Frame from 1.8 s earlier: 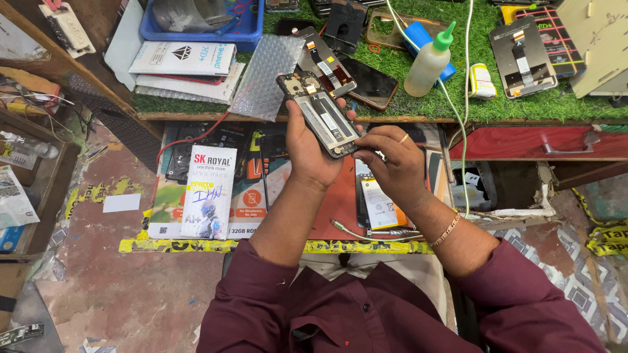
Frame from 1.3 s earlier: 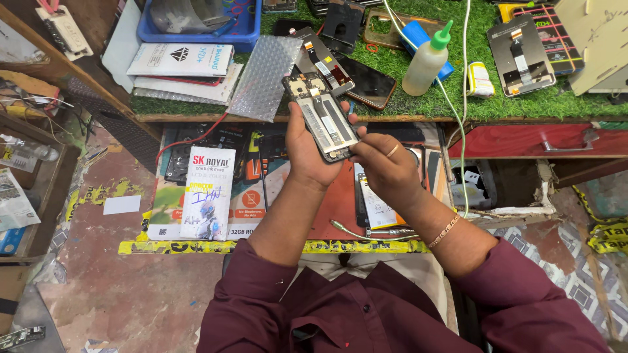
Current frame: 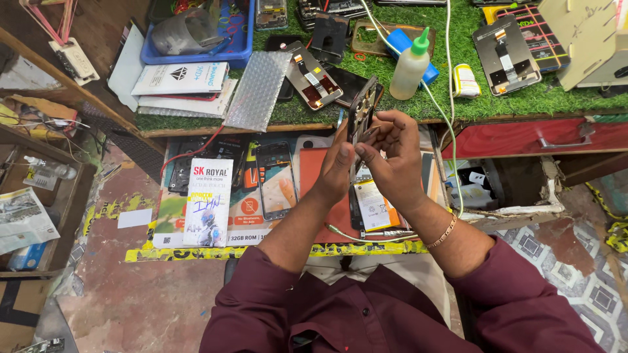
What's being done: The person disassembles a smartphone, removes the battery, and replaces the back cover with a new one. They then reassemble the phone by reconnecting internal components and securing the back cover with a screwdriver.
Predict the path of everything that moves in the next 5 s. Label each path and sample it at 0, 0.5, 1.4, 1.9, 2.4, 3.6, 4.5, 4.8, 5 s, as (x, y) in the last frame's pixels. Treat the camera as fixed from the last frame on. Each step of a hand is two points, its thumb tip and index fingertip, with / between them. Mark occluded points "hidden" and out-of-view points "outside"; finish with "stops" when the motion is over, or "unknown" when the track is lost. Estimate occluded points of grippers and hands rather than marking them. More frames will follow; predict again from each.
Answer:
opened smartphone body: (362, 123) (355, 126) (356, 127) (357, 127) (356, 128) (358, 128) (362, 137) stops
left hand: (343, 146)/(367, 118) (338, 143)/(365, 123) (342, 142)/(362, 118) (340, 142)/(364, 121) (339, 140)/(364, 119) (343, 139)/(363, 117) (345, 139)/(368, 123) (336, 135)/(365, 132) (332, 133)/(363, 127)
right hand: (357, 148)/(380, 115) (357, 146)/(367, 124) (357, 146)/(364, 118) (355, 146)/(365, 118) (356, 144)/(365, 117) (358, 144)/(367, 118) (373, 134)/(372, 122) (370, 136)/(367, 121) (369, 134)/(366, 121)

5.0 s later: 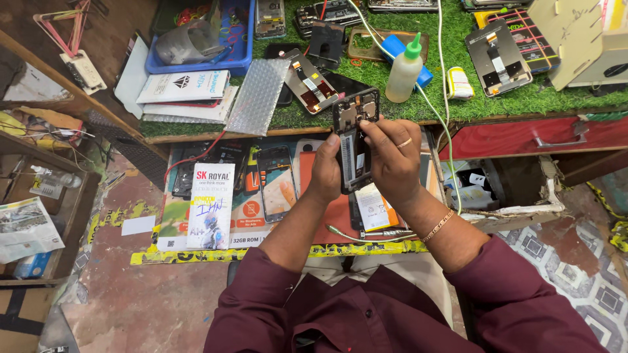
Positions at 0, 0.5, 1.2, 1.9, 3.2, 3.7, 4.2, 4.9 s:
opened smartphone body: (357, 140) (358, 141) (357, 145) (358, 147) (373, 127) (373, 137) (370, 139) (362, 142)
left hand: (331, 135)/(362, 128) (357, 137)/(356, 122) (357, 143)/(353, 130) (358, 141)/(355, 126) (371, 157)/(368, 132) (374, 153)/(372, 135) (369, 147)/(370, 137) (360, 140)/(366, 143)
right hand: (367, 134)/(363, 122) (367, 133)/(386, 110) (363, 141)/(369, 133) (366, 140)/(367, 133) (362, 145)/(386, 89) (368, 137)/(370, 121) (373, 132)/(370, 126) (368, 141)/(365, 133)

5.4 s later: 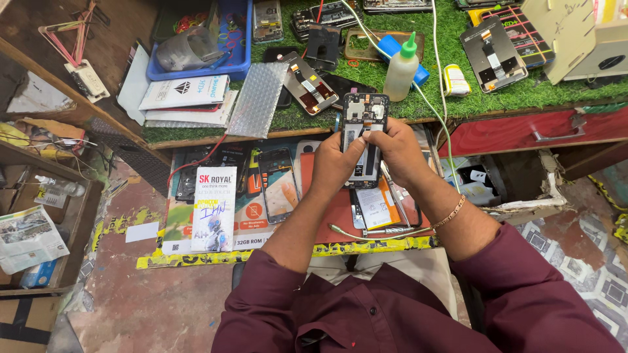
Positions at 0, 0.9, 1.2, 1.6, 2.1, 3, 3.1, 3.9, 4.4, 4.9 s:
opened smartphone body: (364, 139) (365, 139) (365, 141) (366, 139) (357, 141) (366, 137) (370, 135) (370, 134) (359, 138) (337, 124)
left hand: (361, 140)/(361, 142) (367, 139)/(364, 142) (366, 139)/(363, 143) (366, 139)/(363, 139) (356, 135)/(362, 139) (370, 136)/(365, 138) (375, 143)/(367, 138) (369, 141)/(368, 134) (359, 136)/(361, 132) (337, 119)/(338, 115)
right hand: (368, 135)/(363, 131) (369, 128)/(363, 124) (369, 130)/(363, 126) (373, 128)/(365, 118) (363, 131)/(356, 123) (369, 125)/(366, 121) (372, 123)/(370, 121) (378, 123)/(371, 117) (366, 129)/(361, 131) (393, 222)/(364, 172)

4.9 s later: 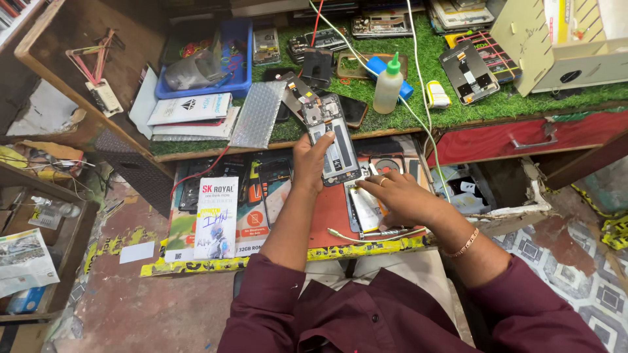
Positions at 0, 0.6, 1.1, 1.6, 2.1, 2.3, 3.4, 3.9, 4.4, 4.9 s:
opened smartphone body: (331, 139) (330, 139) (340, 139) (348, 143) (346, 145) (346, 144) (350, 143) (359, 147) (369, 154) (372, 157)
white and orange phone battery: (367, 209) (369, 208) (375, 149) (356, 149) (348, 154) (349, 155) (352, 153) (361, 159) (369, 163) (372, 164)
left hand: (330, 134)/(331, 130) (331, 138)/(330, 130) (329, 138)/(338, 129) (331, 142)/(341, 132) (330, 144)/(341, 132) (330, 144)/(341, 132) (350, 148)/(345, 136) (360, 155)/(355, 142) (367, 164)/(363, 149) (369, 165)/(365, 150)
right hand: (386, 229)/(357, 182) (375, 216)/(361, 184) (381, 138)/(376, 131) (365, 140)/(363, 130) (354, 149)/(364, 129) (356, 150)/(364, 130) (361, 148)/(372, 118) (367, 144)/(380, 114) (381, 153)/(376, 135) (380, 152)/(380, 140)

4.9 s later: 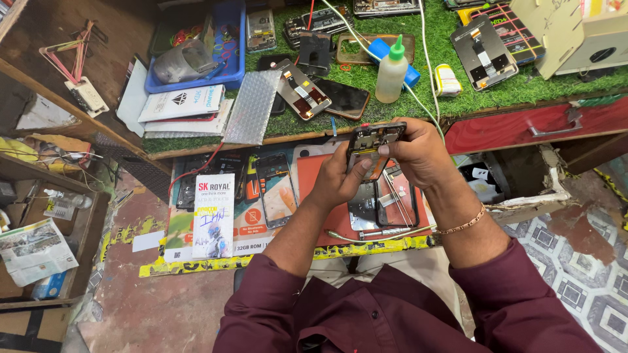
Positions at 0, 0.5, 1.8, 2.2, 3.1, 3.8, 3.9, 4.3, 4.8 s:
opened smartphone body: (372, 152) (370, 150) (343, 148) (293, 156) (292, 188) (299, 190) (306, 190) (304, 198) (306, 202)
white and orange phone battery: (370, 164) (368, 163) (344, 160) (296, 166) (300, 195) (312, 196) (317, 197) (312, 203) (315, 210)
blue-grey phone back frame: (277, 190) (277, 190) (277, 190) (302, 176) (376, 134) (305, 186) (311, 186) (316, 188) (325, 193)
left hand: (369, 162)/(364, 144) (368, 158)/(364, 142) (338, 148)/(342, 138) (287, 156)/(294, 140) (261, 178)/(295, 157) (262, 186)/(305, 161) (271, 188)/(307, 163) (282, 198)/(304, 168) (283, 199)/(301, 170)
right hand: (380, 148)/(381, 134) (376, 144)/(374, 127) (363, 171)/(369, 157) (290, 232)/(288, 225) (419, 170)/(415, 162) (337, 221)/(350, 199) (321, 232)/(328, 203) (323, 213)/(317, 182) (330, 211)/(319, 180)

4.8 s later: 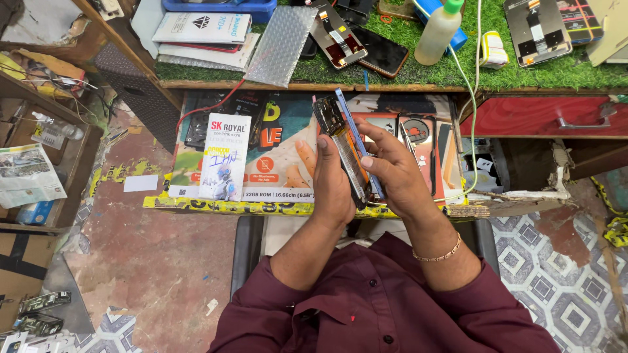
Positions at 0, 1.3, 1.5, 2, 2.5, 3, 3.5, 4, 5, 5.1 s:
opened smartphone body: (339, 150) (347, 154) (347, 154) (350, 156) stops
blue-grey phone back frame: (359, 144) (362, 153) (363, 153) (366, 152) (367, 153) (367, 154) (367, 154) (368, 153) (372, 154) (373, 154)
left hand: (318, 141)/(337, 115) (329, 141)/(352, 125) (330, 140)/(352, 124) (333, 141)/(355, 125) (335, 140)/(358, 127) (335, 141)/(358, 127) (334, 139)/(357, 124) (336, 140)/(358, 126) (343, 144)/(350, 113) (344, 144)/(350, 113)
right hand: (365, 163)/(354, 130) (366, 171)/(354, 132) (365, 173)/(353, 134) (369, 172)/(357, 140) (371, 173)/(357, 137) (369, 173)/(356, 138) (369, 174)/(357, 140) (369, 174)/(357, 142) (379, 172)/(357, 142) (378, 170)/(356, 141)

